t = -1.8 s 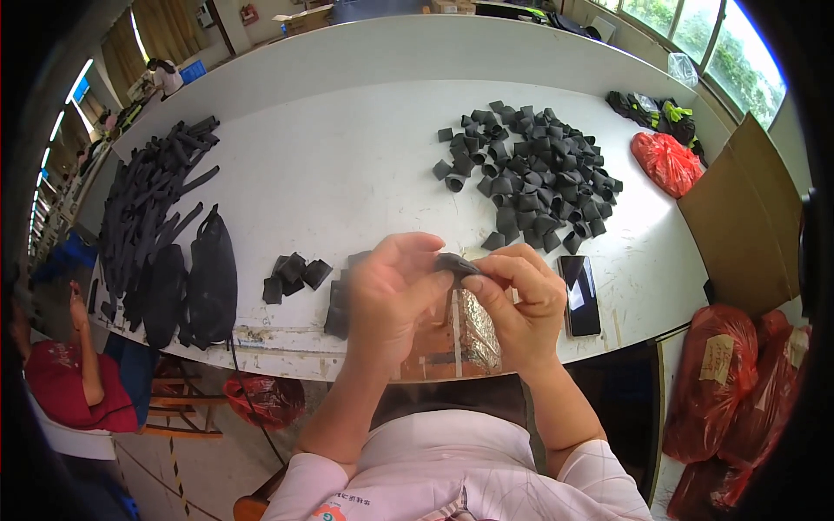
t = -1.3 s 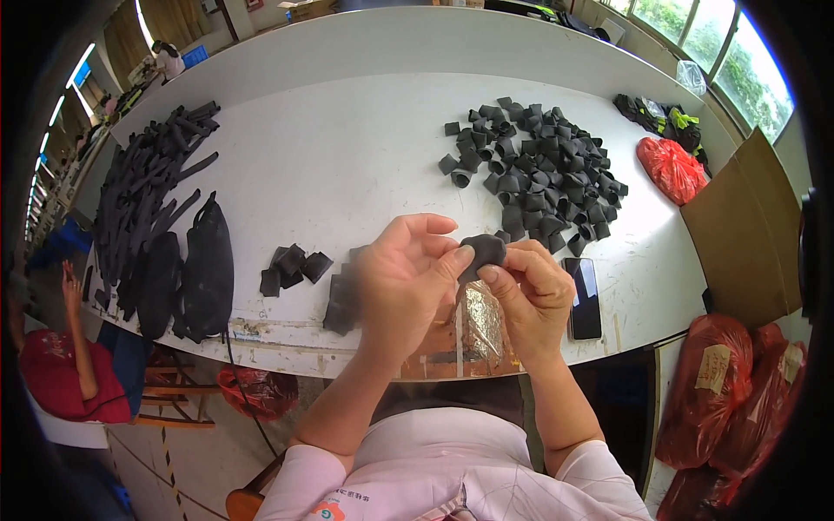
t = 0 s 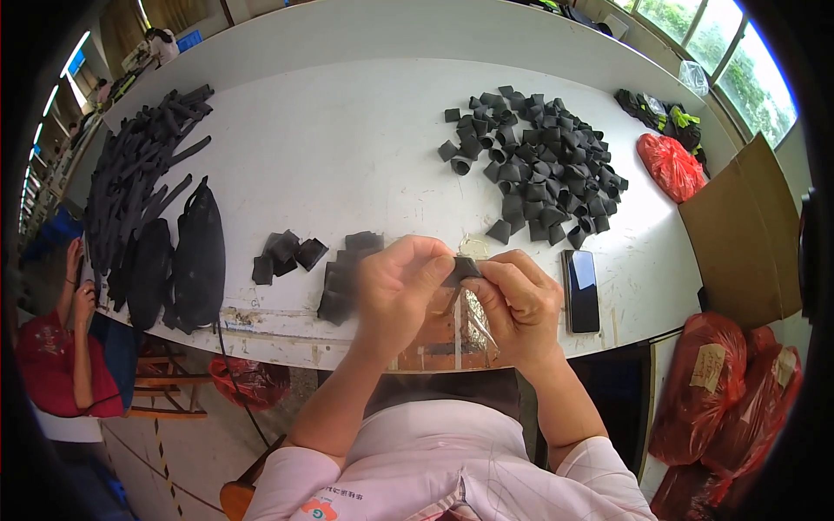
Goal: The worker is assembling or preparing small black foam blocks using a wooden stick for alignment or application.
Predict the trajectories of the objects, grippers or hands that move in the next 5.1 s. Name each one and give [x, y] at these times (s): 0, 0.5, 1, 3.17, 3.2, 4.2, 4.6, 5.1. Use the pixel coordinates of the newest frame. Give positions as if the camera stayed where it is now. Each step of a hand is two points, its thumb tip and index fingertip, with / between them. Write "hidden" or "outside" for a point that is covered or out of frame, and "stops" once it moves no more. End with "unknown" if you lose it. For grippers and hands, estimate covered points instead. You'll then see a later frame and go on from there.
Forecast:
small black fabric sleeve: [461, 270] [452, 264] [469, 270] [451, 334] [450, 334] [454, 344] hidden hidden
small black fabric sleeve: [262, 270] [262, 270] [262, 270] [262, 270] [262, 270] [262, 270] [258, 270] [411, 317]
left hand: [447, 259]/[449, 259] [430, 248]/[436, 254] [462, 264]/[463, 259] [442, 333]/[448, 326] [441, 335]/[449, 327] [451, 337]/[451, 333] [261, 273]/[246, 272] [405, 334]/[408, 325]
right hand: [470, 284]/[478, 271] [470, 272]/[478, 268] [467, 282]/[473, 276] [463, 353]/[474, 336] [454, 357]/[466, 338] [463, 333]/[467, 336] [569, 228]/[564, 228] [412, 342]/[421, 331]

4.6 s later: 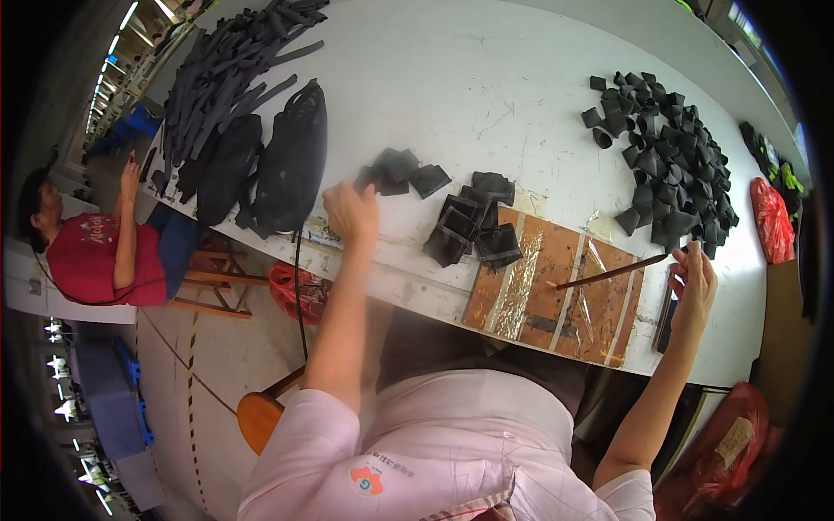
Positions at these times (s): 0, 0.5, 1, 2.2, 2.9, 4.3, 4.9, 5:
small black fabric sleeve: [364, 182] [532, 280] [552, 287] [603, 303] [635, 266] hidden hidden hidden
small black fabric sleeve: [390, 181] [390, 181] [390, 181] [390, 181] [390, 181] [413, 175] [546, 297] [552, 301]
left hand: [366, 187]/[348, 182] [519, 297]/[524, 287] [549, 306]/[546, 305] [582, 291]/[586, 276] [629, 254]/[637, 232] [408, 170]/[394, 166] [526, 300]/[521, 271] [522, 282]/[526, 267]
right hand: [695, 246]/[687, 243] [526, 307]/[538, 298] [550, 318]/[559, 319] [618, 293]/[608, 316] [624, 279]/[649, 245] [661, 267]/[640, 270] [559, 283]/[547, 279] [565, 286]/[552, 285]

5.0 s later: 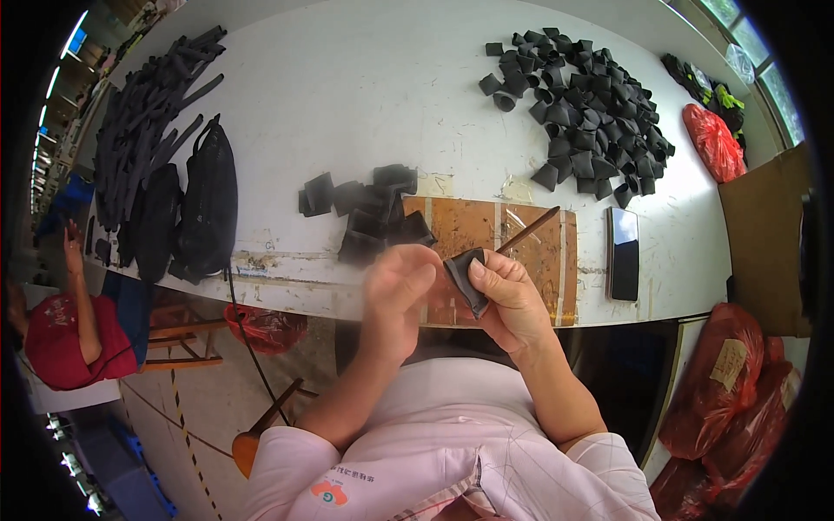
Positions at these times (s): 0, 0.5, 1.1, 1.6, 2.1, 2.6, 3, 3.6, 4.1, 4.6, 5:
small black fabric sleeve: [467, 280] [470, 263] [492, 266] [523, 242] [525, 231] [498, 210] [505, 207] [629, 120] hidden hidden hidden
small black fabric sleeve: [317, 194] [317, 194] [317, 194] [317, 194] [317, 194] [317, 194] [317, 194] [320, 184] [338, 196] [501, 284] [496, 283]
left hand: [428, 269]/[432, 252] [449, 275]/[453, 269] [475, 263]/[474, 252] [485, 227]/[498, 205] [523, 210]/[513, 157] [464, 195]/[475, 186] [504, 220]/[508, 217] [322, 177]/[312, 170] [346, 193]/[343, 186] [473, 277]/[479, 265] [495, 281]/[488, 281]
right hand: [476, 261]/[462, 264] [474, 282]/[494, 265] [505, 260]/[506, 257] [555, 211]/[541, 240] [533, 206]/[530, 211] [521, 232]/[540, 217] [526, 235]/[534, 226] [628, 158]/[604, 163] [499, 277]/[503, 269] [505, 259]/[492, 270] [487, 288]/[499, 273]

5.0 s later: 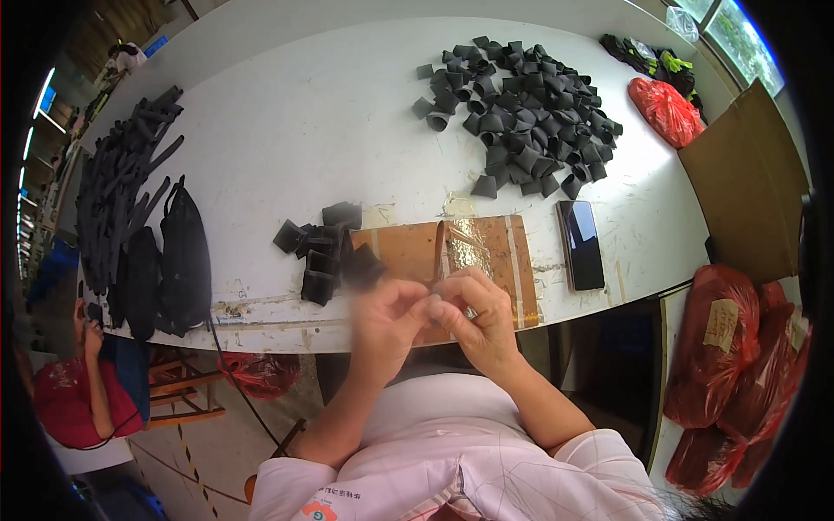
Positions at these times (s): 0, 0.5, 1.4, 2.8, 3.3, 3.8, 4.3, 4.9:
small black fabric sleeve: [435, 301] [433, 280] [434, 286] [451, 241] [416, 235] [429, 241] hidden hidden
small black fabric sleeve: [288, 236] [288, 236] [288, 236] [288, 236] [288, 236] [288, 236] [284, 238] [402, 283]
left hand: [437, 299]/[431, 300] [439, 294]/[432, 292] [434, 298]/[431, 295] [442, 240]/[441, 210] [372, 238]/[379, 228] [434, 252]/[424, 248] [278, 237]/[270, 237] [404, 288]/[397, 282]
right hand: [431, 306]/[442, 290] [437, 305]/[447, 286] [448, 313]/[449, 296] [445, 263]/[470, 223] [436, 246]/[447, 232] [452, 250]/[460, 239] [447, 290]/[441, 307] [420, 301]/[436, 300]

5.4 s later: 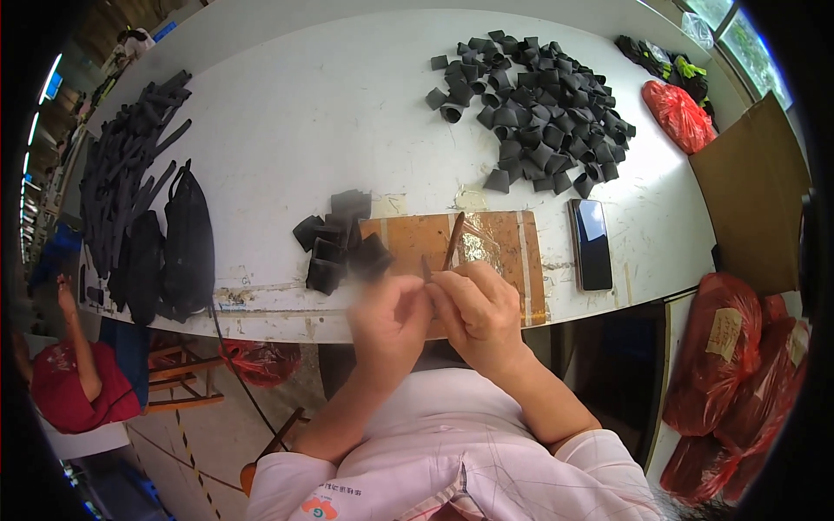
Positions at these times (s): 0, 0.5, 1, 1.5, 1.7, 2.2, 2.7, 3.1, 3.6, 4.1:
small black fabric sleeve: [426, 272] [438, 288] [442, 225] [461, 236] [448, 216] [445, 228] [441, 222] [439, 217] [461, 220] [465, 232]
left hand: [422, 289]/[419, 286] [425, 282]/[421, 269] [413, 213]/[423, 193] [448, 228]/[452, 218] [396, 206]/[404, 195] [406, 226]/[402, 189] [434, 230]/[430, 222] [434, 224]/[435, 209] [437, 221]/[441, 218] [443, 220]/[459, 209]
right hand: [434, 297]/[440, 277] [451, 282]/[451, 286] [458, 201]/[457, 235] [436, 269]/[463, 219] [444, 247]/[470, 216] [479, 278]/[491, 255] [456, 238]/[464, 228] [459, 238]/[465, 218] [459, 240]/[466, 240] [460, 246]/[462, 240]

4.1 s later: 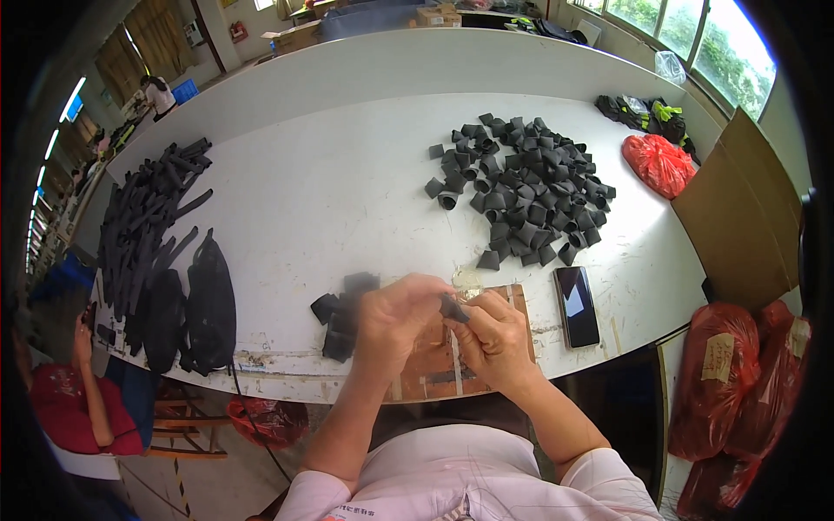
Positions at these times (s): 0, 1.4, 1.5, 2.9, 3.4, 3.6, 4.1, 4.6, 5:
small black fabric sleeve: [452, 309] [444, 306] [445, 303] [659, 255] [691, 259] stops
small black fabric sleeve: hidden hidden hidden [331, 299] [333, 279] [330, 267] [441, 348] [462, 348] [449, 346]
left hand: [438, 299]/[451, 290] [414, 296]/[416, 278] [410, 294]/[412, 278] [330, 302]/[326, 291] [337, 277]/[331, 275] [316, 270]/[313, 268] [412, 349]/[415, 329] [442, 356]/[445, 349] [439, 353]/[436, 352]
right hand: [454, 319]/[455, 314] [430, 326]/[440, 315] [428, 325]/[436, 309] [660, 268]/[652, 274] [525, 360]/[522, 357] [458, 387]/[459, 379] [448, 346]/[440, 355] [470, 344]/[456, 346] [450, 363]/[461, 346]

